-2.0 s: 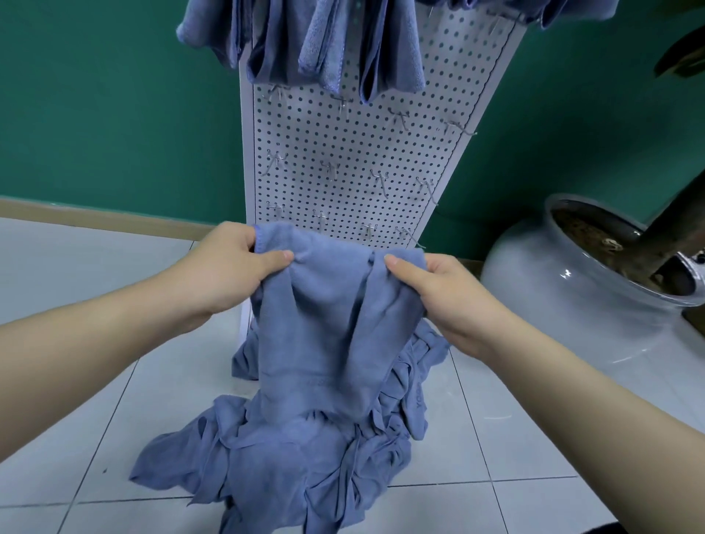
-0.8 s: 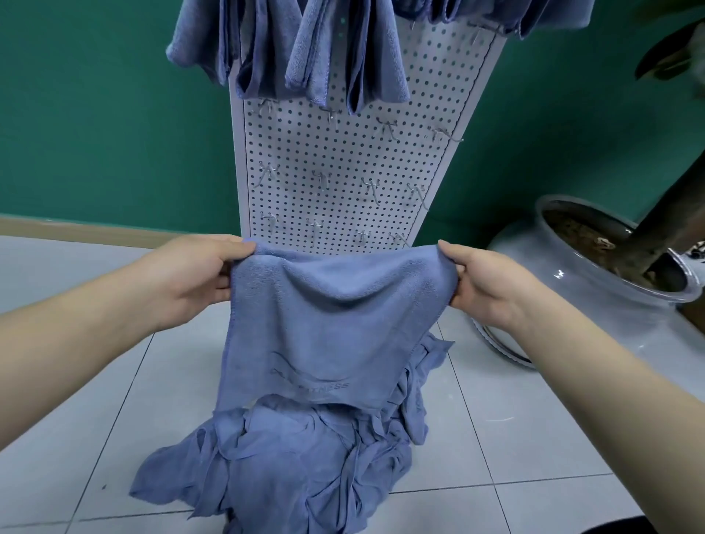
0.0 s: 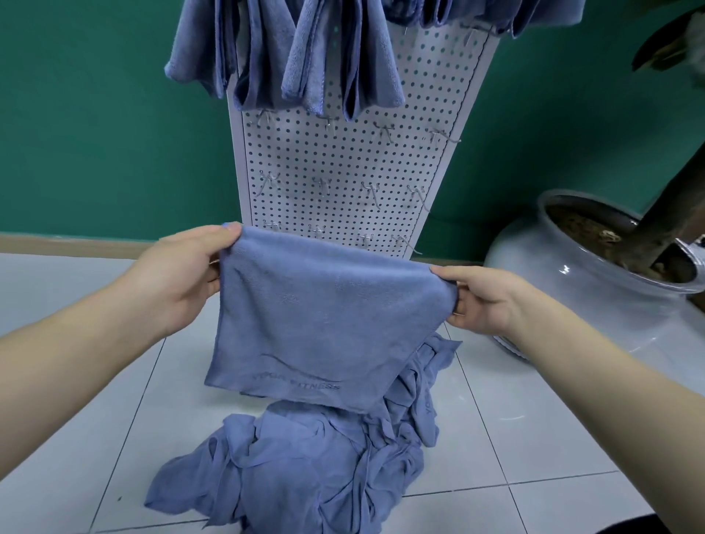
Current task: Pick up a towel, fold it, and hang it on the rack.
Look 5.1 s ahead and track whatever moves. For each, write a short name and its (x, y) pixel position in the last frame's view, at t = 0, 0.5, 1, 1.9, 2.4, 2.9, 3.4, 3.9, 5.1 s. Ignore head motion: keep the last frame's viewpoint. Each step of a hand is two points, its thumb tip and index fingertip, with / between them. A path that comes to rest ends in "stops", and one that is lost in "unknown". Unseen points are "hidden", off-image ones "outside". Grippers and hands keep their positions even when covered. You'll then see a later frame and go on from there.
blue microfiber towel: (328, 317) (319, 280) (320, 272) (336, 284) (320, 329) (309, 357) (307, 357) (321, 354) (364, 317)
left hand: (240, 229)/(249, 235) (227, 216)/(242, 218) (216, 196)/(227, 192) (217, 222)/(189, 209) (260, 259)/(253, 270) (305, 284)/(317, 280) (312, 286)/(322, 279) (329, 316)/(305, 318) (339, 309)/(323, 301)
right hand: (424, 275)/(423, 277) (444, 228)/(438, 234) (449, 213)/(443, 225) (449, 222)/(449, 217) (385, 277)/(394, 278) (325, 290)/(307, 297) (323, 278)/(306, 281) (348, 259)/(337, 289) (417, 211)/(425, 252)

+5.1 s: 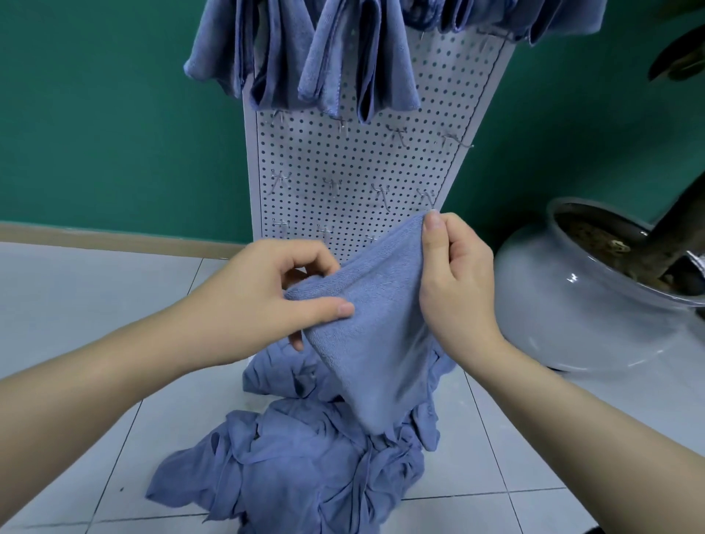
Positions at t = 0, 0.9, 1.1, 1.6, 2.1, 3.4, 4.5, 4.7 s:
blue microfiber towel: (374, 319) (339, 315) (329, 321) (324, 328) (340, 281) (350, 294) (423, 241) (412, 233)
left hand: (350, 310)/(335, 302) (320, 263)/(318, 243) (304, 273)/(299, 272) (319, 271)/(310, 269) (318, 282)/(344, 244) (370, 298)/(368, 278) (390, 346)/(375, 315) (409, 319)/(394, 271)
right hand: (430, 215)/(437, 256) (417, 212)/(418, 260) (394, 236)/(384, 273) (373, 256)/(355, 286) (365, 253)/(359, 288) (373, 228)/(358, 221) (508, 130)/(471, 134) (471, 153)/(439, 159)

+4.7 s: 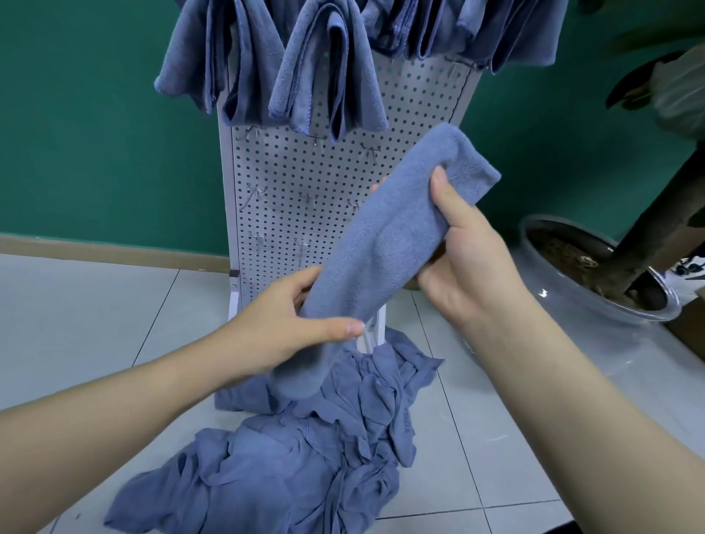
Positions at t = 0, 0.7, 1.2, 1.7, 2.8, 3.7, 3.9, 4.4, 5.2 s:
blue microfiber towel: (374, 251) (273, 311) (277, 323) (348, 270) (475, 3) (414, 60) (410, 67) (386, 105) (386, 105)
left hand: (369, 337)/(358, 288) (295, 284)/(306, 270) (315, 288)/(320, 267) (366, 300)/(337, 243) (403, 19)/(433, 14) (372, 65)/(393, 68) (380, 79)/(395, 86) (339, 202)/(335, 185) (258, 418)/(266, 384)
right hand: (430, 176)/(402, 180) (371, 288)/(381, 239) (338, 294)/(321, 233) (368, 256)/(357, 228) (475, 7)/outside (422, 67)/(406, 63) (416, 81)/(407, 46) (394, 192)/(389, 166) (328, 394)/(328, 386)

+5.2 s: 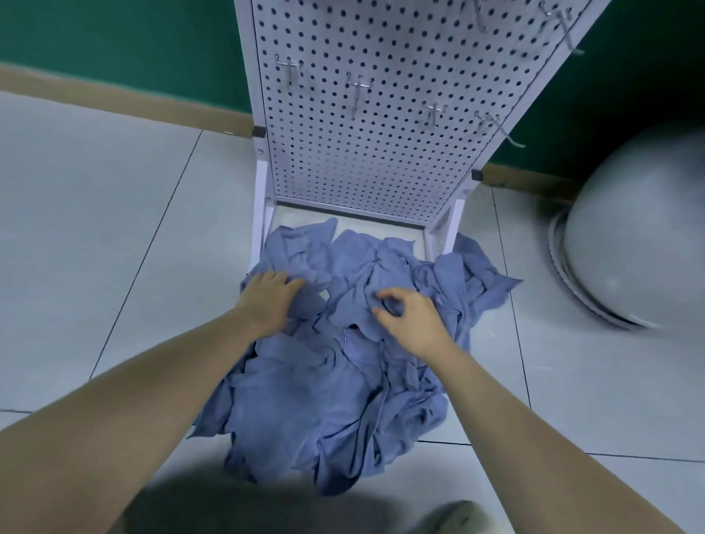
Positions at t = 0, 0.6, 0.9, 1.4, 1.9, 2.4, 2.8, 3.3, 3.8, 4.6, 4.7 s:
blue microfiber towel: (319, 275) (317, 265) (352, 235) (315, 291) (261, 244) (334, 263) (347, 302) (351, 224) (340, 243) (319, 301) (325, 296)
left hand: (290, 319)/(300, 282) (339, 202)/(313, 199) outside unknown
right hand: (376, 308)/(376, 298) (335, 254)/(346, 246) outside/(500, 103) unknown

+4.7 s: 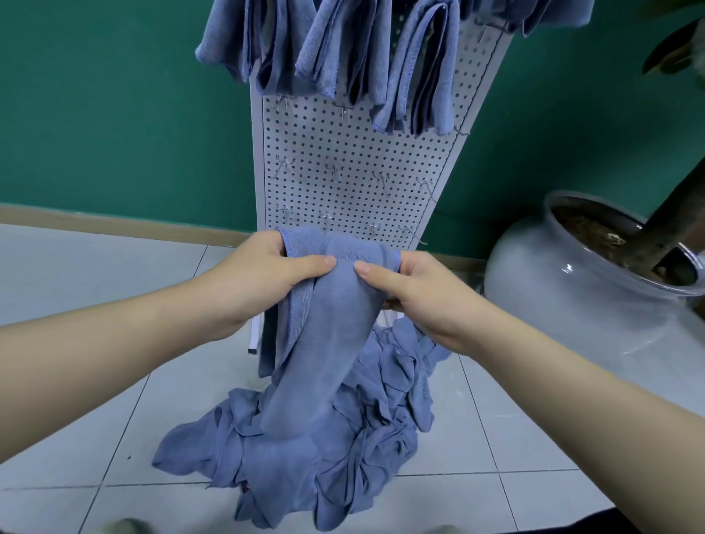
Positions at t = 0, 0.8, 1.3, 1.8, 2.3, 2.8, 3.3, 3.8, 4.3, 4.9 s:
blue microfiber towel: (323, 322) (332, 312) (337, 319) (344, 276) (352, 292) (328, 288) (355, 261) (349, 288) (339, 301) (322, 337)
left hand: (332, 263)/(339, 255) (329, 237)/(330, 266) (296, 234)/(314, 251) (253, 189)/(259, 212) (264, 209)/(276, 218) (243, 198)/(250, 215) (248, 184)/(256, 193) (246, 204)/(246, 203) (281, 226)/(273, 236) (339, 270)/(350, 262)
right hand: (361, 268)/(343, 273) (382, 235)/(371, 266) (384, 249)/(371, 269) (451, 223)/(429, 232) (450, 217)/(425, 234) (440, 247)/(445, 246) (466, 215)/(455, 214) (457, 233)/(471, 221) (404, 258)/(405, 259) (359, 268)/(339, 266)

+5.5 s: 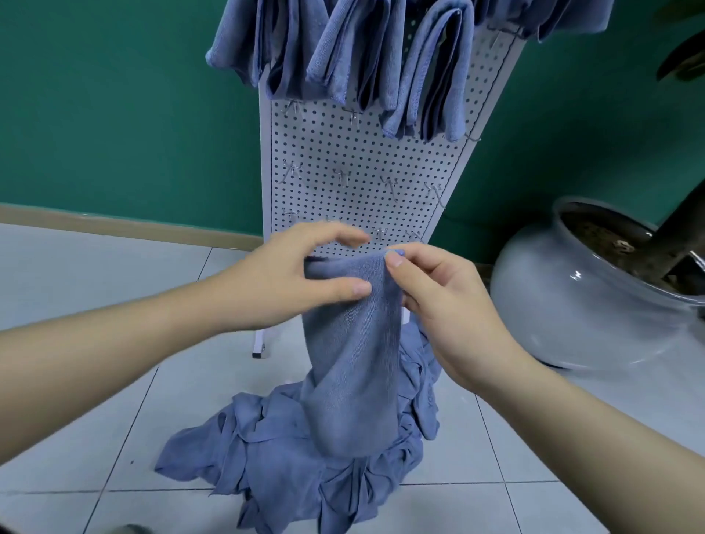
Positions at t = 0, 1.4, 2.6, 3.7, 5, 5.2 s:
blue microfiber towel: (352, 347) (348, 317) (344, 315) (385, 242) (328, 300) (336, 304)
left hand: (371, 289)/(373, 249) (340, 276)/(334, 258) (362, 256)/(335, 253) (383, 306)/(384, 283) (365, 292)/(371, 272) (370, 288)/(374, 257)
right hand: (390, 257)/(370, 269) (378, 250)/(371, 274) (353, 244)/(342, 274) (431, 147)/(390, 164) (378, 280)/(372, 215) (392, 265)/(370, 212)

